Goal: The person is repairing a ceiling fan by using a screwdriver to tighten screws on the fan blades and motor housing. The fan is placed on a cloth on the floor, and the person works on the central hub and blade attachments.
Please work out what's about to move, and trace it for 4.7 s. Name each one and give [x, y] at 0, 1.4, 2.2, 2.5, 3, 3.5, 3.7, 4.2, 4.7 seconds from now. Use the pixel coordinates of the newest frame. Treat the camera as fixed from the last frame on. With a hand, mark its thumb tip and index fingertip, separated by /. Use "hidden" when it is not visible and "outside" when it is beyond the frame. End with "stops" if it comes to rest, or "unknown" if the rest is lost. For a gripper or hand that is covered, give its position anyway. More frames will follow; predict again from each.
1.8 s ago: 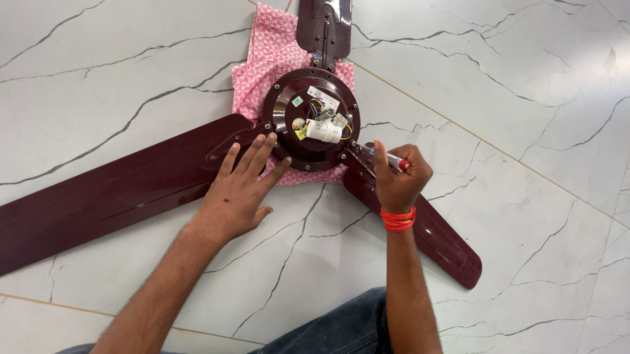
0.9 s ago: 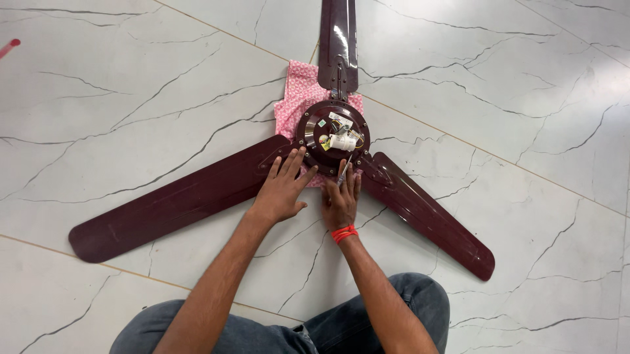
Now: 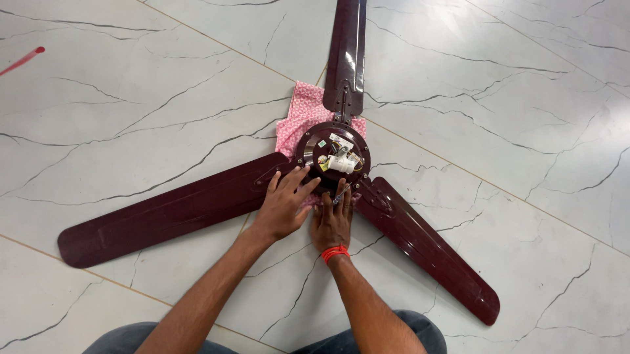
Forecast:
clear screwdriver with red cap: [340, 195] [332, 196] [330, 195] stops
left hand: [310, 209]/[318, 179] [332, 114]/[322, 108] [327, 110]/[323, 113] stops

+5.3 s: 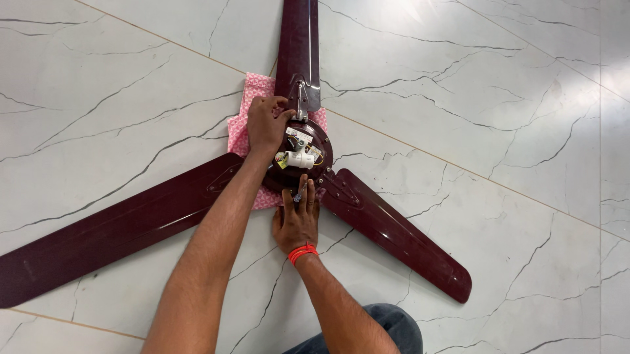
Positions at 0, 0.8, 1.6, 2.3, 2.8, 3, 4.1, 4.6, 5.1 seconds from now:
clear screwdriver with red cap: [297, 197] [297, 197] [297, 197] [298, 196] [300, 192] [303, 194] [297, 101] [293, 108] [319, 82]
left hand: [294, 111]/[285, 102] [303, 116]/[306, 115] [301, 109]/[304, 103] [302, 117]/[298, 113] [277, 207]/[275, 183] [273, 207]/[280, 183] [259, 209]/[280, 183] [265, 205]/[280, 181] [264, 206]/[280, 182]
right hand: [279, 210]/[284, 190] [280, 209]/[284, 190] [280, 209]/[284, 189] [280, 208]/[285, 188] [280, 206]/[287, 184] [283, 206]/[288, 185] [292, 110]/[294, 99] [285, 112]/[290, 98] [307, 81]/[313, 82]

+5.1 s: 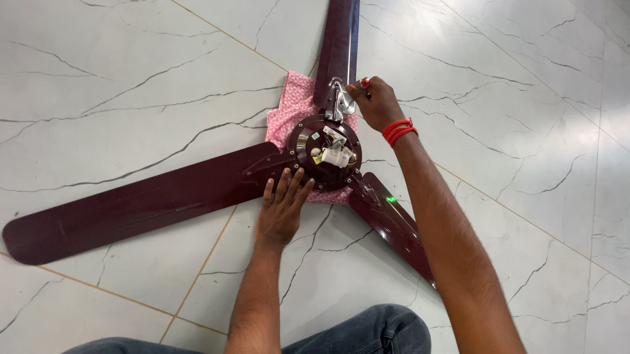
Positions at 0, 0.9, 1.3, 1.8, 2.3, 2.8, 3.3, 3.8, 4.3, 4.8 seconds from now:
clear screwdriver with red cap: [358, 89] [352, 96] [351, 93] [347, 93] [342, 92] [343, 92] [366, 99] [365, 102] [359, 99] [357, 96]
left hand: [291, 200]/[311, 178] [291, 199]/[311, 177] [324, 188]/[302, 138] [310, 163]/[304, 115] [312, 179]/[304, 115] [308, 180]/[304, 115] [309, 187]/[304, 117] [311, 189]/[304, 116] [310, 187]/[305, 116] [314, 191]/[304, 118]
right hand: [348, 87]/[352, 90] [344, 102]/[357, 85] [345, 96]/[356, 74] [338, 102]/[350, 98] [330, 93]/[345, 86] [334, 104]/[344, 82] [360, 102]/[374, 77] [357, 106]/[368, 82] [351, 108]/[359, 82] [350, 103]/[359, 83]

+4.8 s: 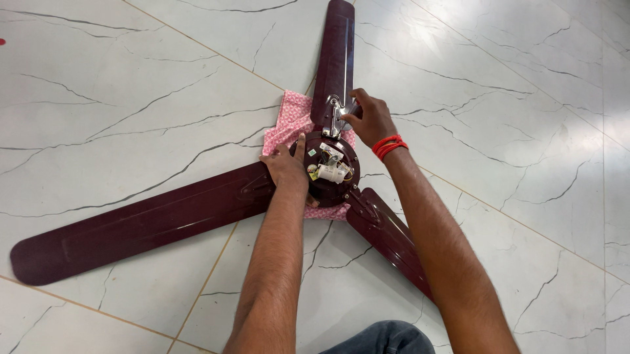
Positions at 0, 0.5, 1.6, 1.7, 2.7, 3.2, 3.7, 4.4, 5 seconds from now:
clear screwdriver with red cap: [350, 110] [354, 113] [356, 118] [356, 117] [356, 114] [349, 117] [341, 120] [347, 122] [359, 203]
left hand: [312, 208]/[299, 135] [305, 202]/[300, 132] [301, 197]/[298, 137] [305, 199]/[297, 138] [297, 183]/[298, 136] [309, 208]/[299, 138] [311, 211]/[298, 138] [311, 211]/[295, 137] [310, 210]/[307, 151]
right hand: [344, 118]/[351, 98] [346, 129]/[348, 93] [347, 128]/[341, 110] [343, 130]/[352, 94] [349, 122]/[354, 113] [333, 124]/[347, 126] [343, 128]/[342, 116] [339, 127]/[343, 110] [359, 206]/[357, 199]

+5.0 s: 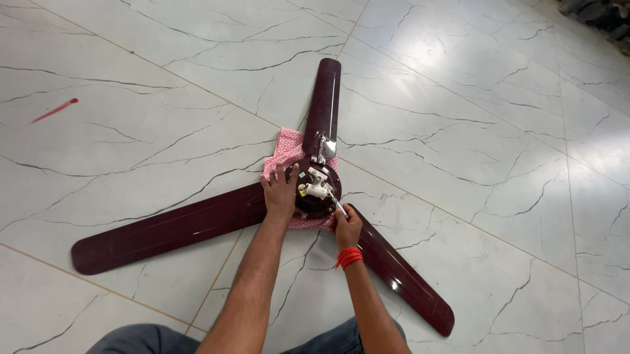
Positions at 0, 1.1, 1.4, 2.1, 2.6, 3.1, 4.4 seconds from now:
clear screwdriver with red cap: [339, 206] [341, 224] [354, 210] [351, 198] [357, 199] [356, 197] [349, 191]
left hand: [298, 213]/[295, 163] [306, 260]/[304, 211] [312, 239]/[310, 192] [300, 243]/[297, 199] [293, 248]/[288, 205] stops
right hand: [339, 207]/[337, 203] [338, 228]/[337, 216] [349, 208]/[351, 204] [346, 197]/[350, 190] [350, 199]/[364, 187] [350, 199]/[367, 182] [341, 195]/[353, 179]

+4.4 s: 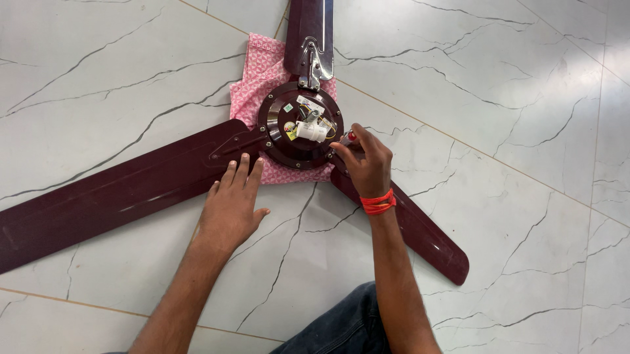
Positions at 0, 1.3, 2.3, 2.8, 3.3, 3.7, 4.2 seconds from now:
clear screwdriver with red cap: [345, 140] [360, 136] [362, 134] [366, 136] [372, 136] [366, 135] [363, 137]
right hand: [334, 145]/[352, 124] [353, 137]/[368, 120] [354, 134]/[371, 120] [353, 133]/[376, 126] [362, 133]/[383, 121] [358, 137]/[375, 116] [353, 136]/[372, 126]

